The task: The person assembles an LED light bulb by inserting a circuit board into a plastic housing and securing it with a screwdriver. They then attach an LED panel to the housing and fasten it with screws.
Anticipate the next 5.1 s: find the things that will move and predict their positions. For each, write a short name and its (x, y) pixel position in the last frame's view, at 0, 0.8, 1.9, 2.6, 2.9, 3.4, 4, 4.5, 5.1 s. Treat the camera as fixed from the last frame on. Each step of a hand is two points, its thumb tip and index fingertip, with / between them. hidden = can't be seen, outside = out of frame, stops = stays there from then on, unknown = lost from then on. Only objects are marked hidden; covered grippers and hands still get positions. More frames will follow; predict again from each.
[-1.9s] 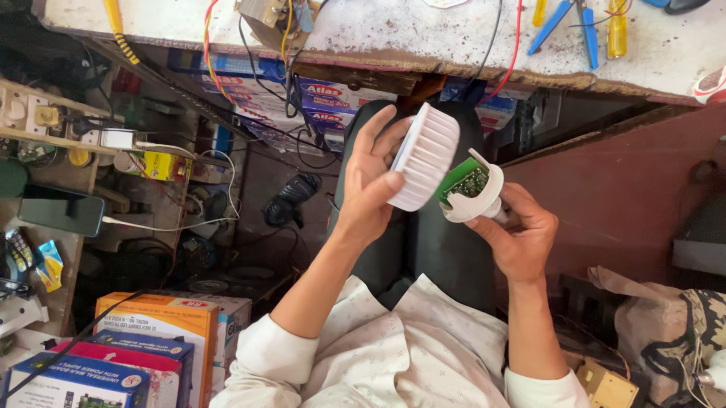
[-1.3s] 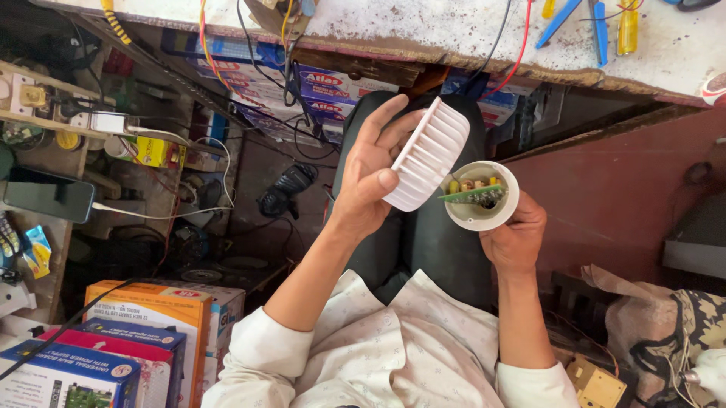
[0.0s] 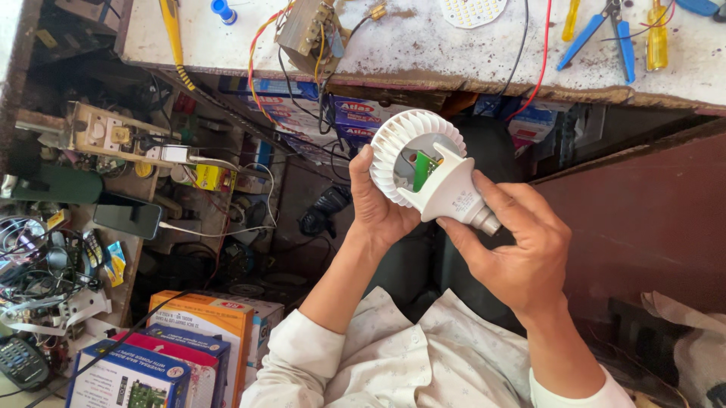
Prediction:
white finned round bulb housing: (415, 154) (418, 155) (426, 157) (425, 160) (431, 159) (425, 167) (432, 163) (439, 161) (435, 157)
white bulb base with green circuit board: (455, 196) (471, 190) (480, 198) (477, 201) (475, 206) (470, 220) (475, 209) (474, 195) (472, 182)
left hand: (365, 145)/(429, 124) (372, 137)/(440, 126) (385, 148)/(444, 120) (383, 153)/(448, 119) (388, 149)/(439, 122) (374, 166)/(446, 124) (383, 157)/(446, 131) (394, 149)/(446, 138) (388, 127)/(450, 130)
right hand: (445, 220)/(475, 172) (466, 215)/(495, 169) (474, 224)/(509, 180) (467, 225)/(503, 185) (471, 224)/(497, 195) (485, 232)/(489, 218) (473, 230)/(502, 198) (467, 218)/(502, 176) (465, 207)/(494, 162)

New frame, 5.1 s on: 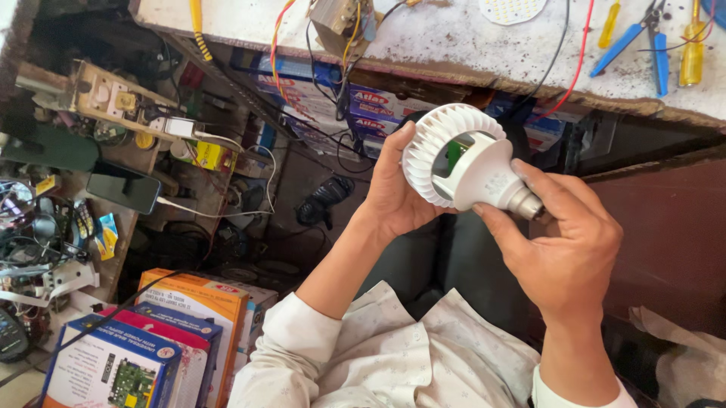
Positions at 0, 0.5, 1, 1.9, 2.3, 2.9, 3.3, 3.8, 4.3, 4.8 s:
white bulb base with green circuit board: (491, 181) (483, 174) (482, 177) (477, 169) (475, 169) (476, 170) (478, 170) (479, 168) (481, 171) (485, 172)
left hand: (407, 118)/(470, 126) (409, 122)/(468, 130) (410, 116)/(473, 121) (412, 114)/(468, 123) (411, 116)/(467, 123) (417, 118)/(467, 124) (418, 120)/(461, 104) (418, 119)/(461, 108) (421, 118)/(465, 108) (424, 118)/(468, 109)
right hand: (482, 206)/(516, 162) (478, 204)/(505, 158) (479, 207)/(510, 164) (476, 197)/(494, 150) (473, 200)/(495, 153) (472, 197)/(495, 150) (462, 186)/(495, 147) (467, 189)/(498, 151) stops

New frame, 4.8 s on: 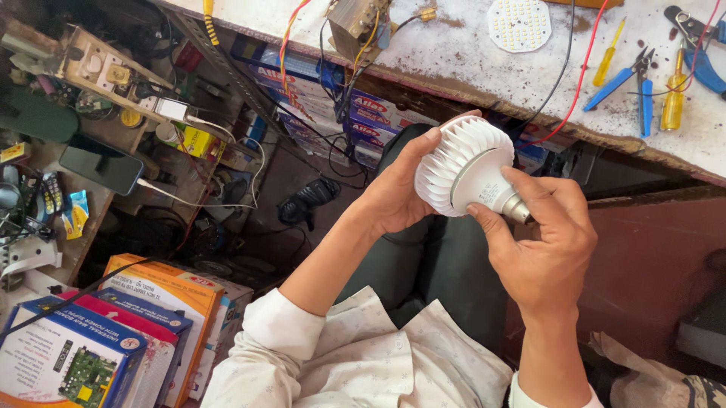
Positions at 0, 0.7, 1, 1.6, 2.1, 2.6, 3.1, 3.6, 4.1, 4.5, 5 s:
white finned round bulb housing: (463, 164) (459, 162) (458, 164) (459, 165) (457, 166) (458, 165) (461, 168) (461, 176) (457, 176) (462, 177) (492, 189)
white bulb base with green circuit board: (490, 189) (487, 189) (488, 191) (486, 191) (485, 192) (484, 192) (486, 197) (483, 205) (485, 199) (486, 202) hidden
left hand: (435, 129)/(476, 126) (436, 131)/(473, 114) (439, 135)/(473, 115) (442, 136)/(473, 116) (437, 134)/(473, 123) (443, 136)/(475, 116) (454, 144)/(479, 119) (456, 156)/(478, 133) (441, 145)/(469, 133) (454, 153)/(477, 130) (513, 243)/(506, 147)
right hand: (473, 207)/(506, 172) (468, 207)/(503, 172) (467, 207)/(503, 172) (467, 208)/(501, 171) (465, 209)/(501, 174) (464, 210)/(499, 173) (463, 210)/(499, 172) (460, 215)/(494, 180) (470, 213)/(500, 183) (468, 215)/(500, 185) (504, 237)/(512, 192)

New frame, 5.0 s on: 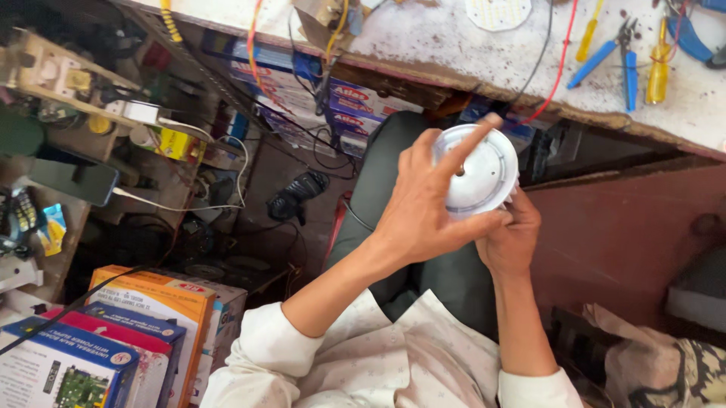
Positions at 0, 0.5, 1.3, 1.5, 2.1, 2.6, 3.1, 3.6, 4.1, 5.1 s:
white finned round bulb housing: (474, 170) (480, 184) (468, 192) (467, 190) (458, 196) (439, 181) (438, 185) (439, 192) (435, 199) (444, 195)
left hand: (498, 224)/(484, 125) (506, 249)/(447, 136) (496, 238)/(444, 147) (492, 237)/(440, 148) (444, 206)/(438, 155) (423, 180)/(421, 154) (423, 186)/(421, 152) (426, 199)/(425, 157) (434, 189)/(435, 166) (437, 202)/(439, 155)
right hand: (490, 218)/(495, 170) (506, 200)/(485, 169) (503, 209)/(483, 178) (528, 213)/(482, 185) (498, 212)/(470, 172) (481, 178)/(459, 151) (457, 193)/(453, 178) (456, 195)/(460, 168) (454, 201)/(453, 176) (457, 216)/(472, 176)

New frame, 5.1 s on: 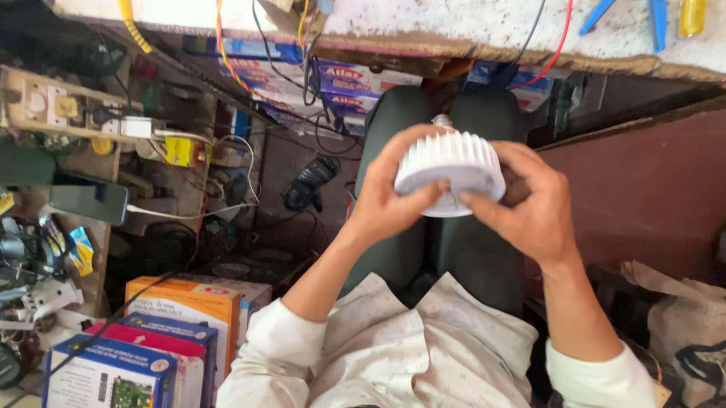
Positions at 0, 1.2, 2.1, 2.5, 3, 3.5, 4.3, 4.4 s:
white finned round bulb housing: (449, 175) (446, 170) (436, 157) (433, 156) (437, 158) stops
left hand: (442, 183)/(438, 132) (441, 164)/(431, 128) (433, 149)/(433, 132) (431, 150)/(431, 132) (433, 154)/(432, 136) (437, 152)/(435, 134) stops
right hand: (467, 195)/(479, 149) (458, 174)/(461, 151) (452, 157)/(458, 151) (446, 158)/(450, 150) (447, 161)/(455, 153) (471, 159)/(481, 142) (453, 162)/(467, 161) (453, 163)/(467, 163)

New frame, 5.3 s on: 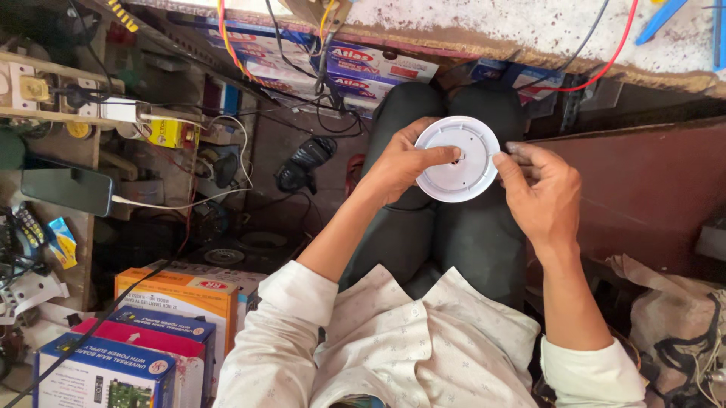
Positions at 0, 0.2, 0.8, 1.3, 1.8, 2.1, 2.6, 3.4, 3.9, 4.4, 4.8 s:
white finned round bulb housing: (456, 159) (455, 159) (443, 173) (472, 159) (451, 158) (448, 158) (437, 156) (430, 154) (430, 154) (425, 152) (422, 154)
white bulb base with green circuit board: hidden hidden hidden (510, 164) (493, 161) (488, 162) (478, 160) (467, 165) (466, 163) (476, 170) (468, 173)
left hand: (457, 153)/(456, 129) (454, 153)/(454, 129) (434, 166)/(456, 138) (440, 139)/(453, 118) (440, 147)/(451, 117) (434, 142)/(449, 111) (409, 130)/(452, 125) (398, 123)/(451, 115) (395, 122)/(450, 111) (386, 118)/(452, 115) (382, 115)/(455, 116)
right hand: (497, 156)/(509, 146) (493, 159)/(503, 147) (482, 213)/(486, 138) (455, 192)/(504, 132) (480, 189)/(504, 130) (475, 181)/(485, 143) (461, 181)/(480, 139) (449, 179)/(474, 150) (451, 175)/(474, 147) (462, 190)/(496, 156) (450, 191)/(484, 157)

